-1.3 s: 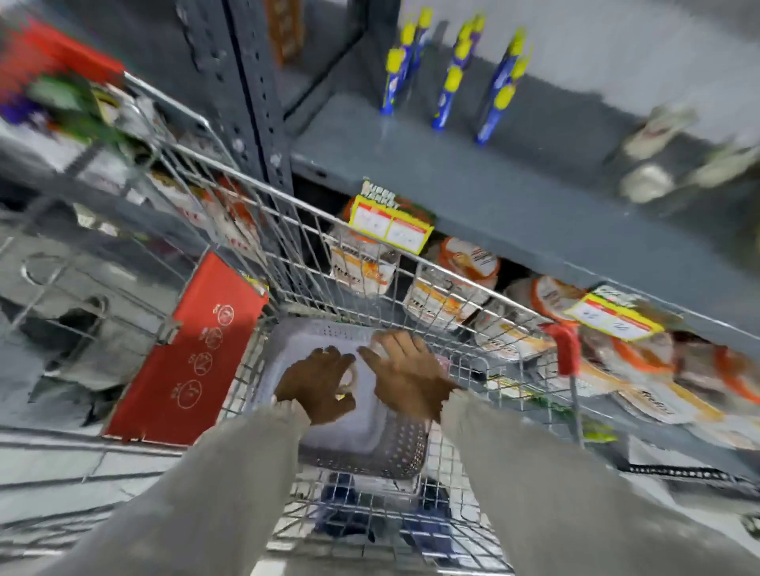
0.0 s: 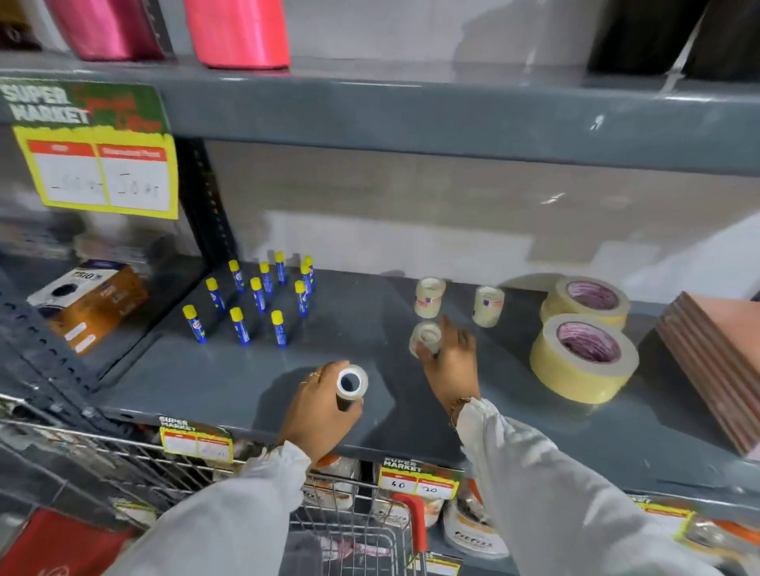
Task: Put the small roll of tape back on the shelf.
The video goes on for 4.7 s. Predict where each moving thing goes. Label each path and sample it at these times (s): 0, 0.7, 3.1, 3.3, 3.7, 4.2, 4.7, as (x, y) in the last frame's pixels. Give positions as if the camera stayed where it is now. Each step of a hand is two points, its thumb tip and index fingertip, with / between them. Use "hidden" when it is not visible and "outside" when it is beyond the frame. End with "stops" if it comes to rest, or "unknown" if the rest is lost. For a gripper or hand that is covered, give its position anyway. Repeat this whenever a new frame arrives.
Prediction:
small roll of clear tape: (351, 382) (389, 340) (426, 332) stops
left hand: (357, 401)/(349, 367) (405, 352)/(393, 326) (412, 304)/(438, 320) (401, 303)/(428, 312) unknown
right hand: (418, 345)/(441, 320) (459, 324)/(477, 313) unknown

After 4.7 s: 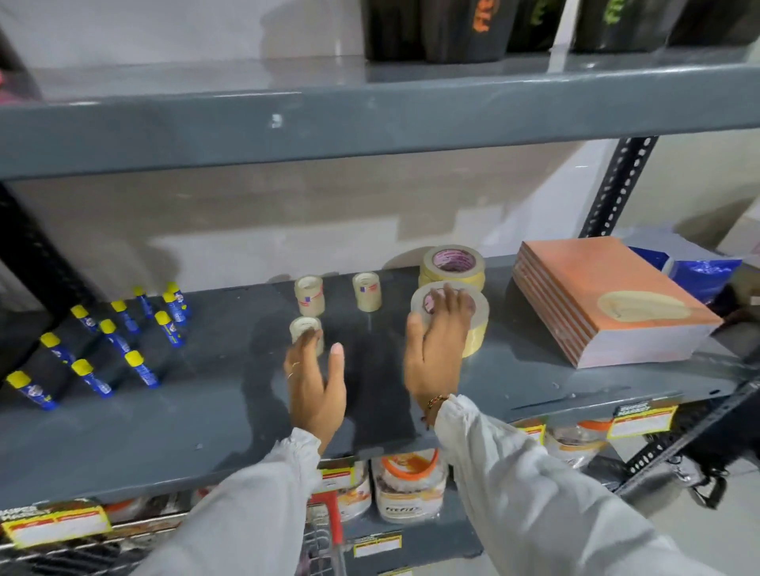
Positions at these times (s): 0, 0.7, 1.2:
left hand: (339, 339)/(329, 325) (407, 283)/(438, 297) (412, 305)/(422, 297)
right hand: (428, 309)/(444, 290) (494, 291)/(471, 294) (492, 290)/(470, 293)

